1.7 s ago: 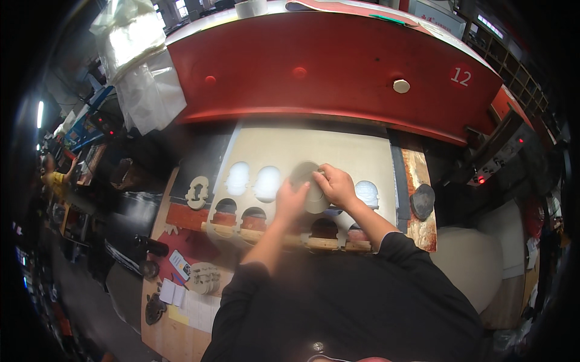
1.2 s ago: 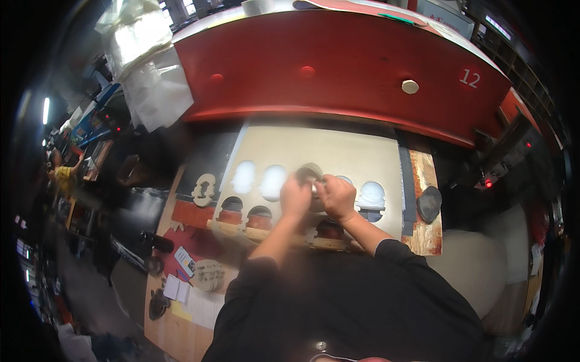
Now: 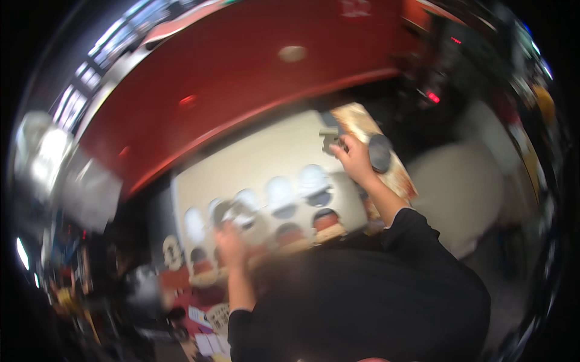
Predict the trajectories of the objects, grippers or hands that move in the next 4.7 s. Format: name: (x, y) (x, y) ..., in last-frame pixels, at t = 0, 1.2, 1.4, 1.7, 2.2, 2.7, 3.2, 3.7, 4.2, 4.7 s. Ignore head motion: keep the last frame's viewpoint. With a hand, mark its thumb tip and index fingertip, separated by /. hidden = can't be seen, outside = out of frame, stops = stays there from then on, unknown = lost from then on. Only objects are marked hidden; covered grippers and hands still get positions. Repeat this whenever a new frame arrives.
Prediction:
beige oval cut-out pieces: (232, 214) (239, 253) (230, 261) (217, 264) (201, 275) (177, 247) stops
beige sheet with punched holes: (263, 186) (263, 186) (263, 186) (263, 186) (263, 186) (263, 186) (263, 186) (263, 186) (255, 195) (257, 213)
left hand: (224, 221)/(227, 221) (227, 253)/(228, 244) (220, 260)/(218, 251) (208, 262)/(207, 256) (192, 273)/(196, 265) (169, 250)/(173, 247) (173, 252)/(159, 258) (187, 248)/(163, 254) (198, 256)/(189, 254) (205, 268)/(187, 262)
right hand: (334, 147)/(340, 143) (233, 230)/(227, 216) (209, 247)/(211, 242) (199, 255)/(204, 256) (217, 284)/(201, 280) (224, 243)/(214, 230) (224, 243)/(213, 229) (222, 241)/(212, 226) (350, 180)/(363, 174) (357, 194)/(367, 186)

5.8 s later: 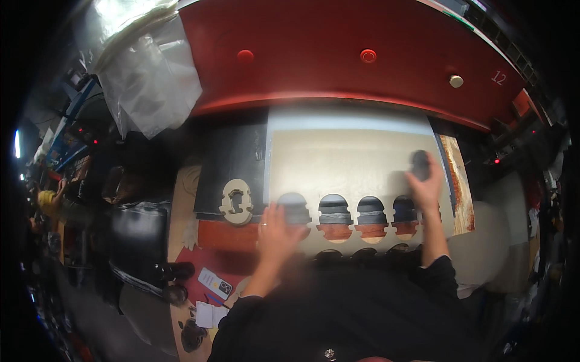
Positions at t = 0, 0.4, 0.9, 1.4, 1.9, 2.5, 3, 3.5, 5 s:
beige sheet with punched holes: (352, 195) (352, 195) (352, 195) (350, 189) (361, 187) (367, 178) (363, 184) (372, 197) (365, 237)
dark oval cutting die: (420, 166) (293, 160) (290, 158) (293, 161) (293, 161) (293, 161) (293, 161) (293, 161) (335, 204)
sliding press table with cutting board: (335, 177) (335, 177) (335, 177) (337, 178) (345, 185) (350, 174) (349, 172) (354, 185) (345, 221)
left hand: (301, 229)/(279, 206) (305, 229)/(282, 205) (308, 231)/(285, 207) (304, 238)/(297, 228) (310, 247)/(298, 223) (315, 217)/(304, 193) (317, 215)/(304, 193) (310, 239)/(299, 219) (304, 260)/(285, 239)
right hand: (409, 175)/(426, 154) (288, 178)/(293, 148) (285, 175)/(288, 147) (367, 220)/(376, 203) (367, 216)/(372, 202) (451, 115)/(454, 123) (363, 186)/(367, 180) (323, 182)/(329, 164) (348, 220)/(361, 189)

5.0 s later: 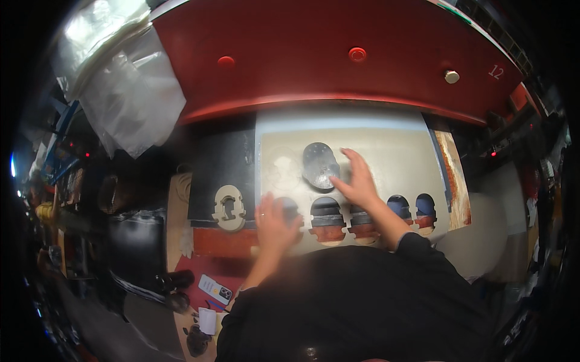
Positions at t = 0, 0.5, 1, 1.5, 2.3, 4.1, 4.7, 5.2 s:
beige sheet with punched holes: (349, 195) (351, 179) (347, 153) (347, 149) (347, 148) (351, 187) (348, 151) (347, 142)
dark oval cutting die: (321, 167) (315, 147) (315, 147) (315, 147) (315, 147) (315, 147) hidden hidden
sliding press table with cutting board: (331, 181) (339, 163) (338, 135) (338, 132) (338, 128) (337, 169) (341, 133) (341, 128)
left hand: (298, 217)/(279, 200) (308, 239)/(294, 218) (305, 185)/(289, 165) (305, 175)/(289, 156) (304, 181)/(289, 159) (301, 212)/(290, 197) (307, 177)/(294, 155) (304, 164)/(289, 140)
right hand: (333, 180)/(343, 153) (362, 211)/(370, 193) (431, 78)/(434, 85) (443, 87)/(445, 93) (343, 171)/(351, 166) (367, 205)/(381, 184) (403, 120)/(410, 117) (378, 136)/(384, 135)

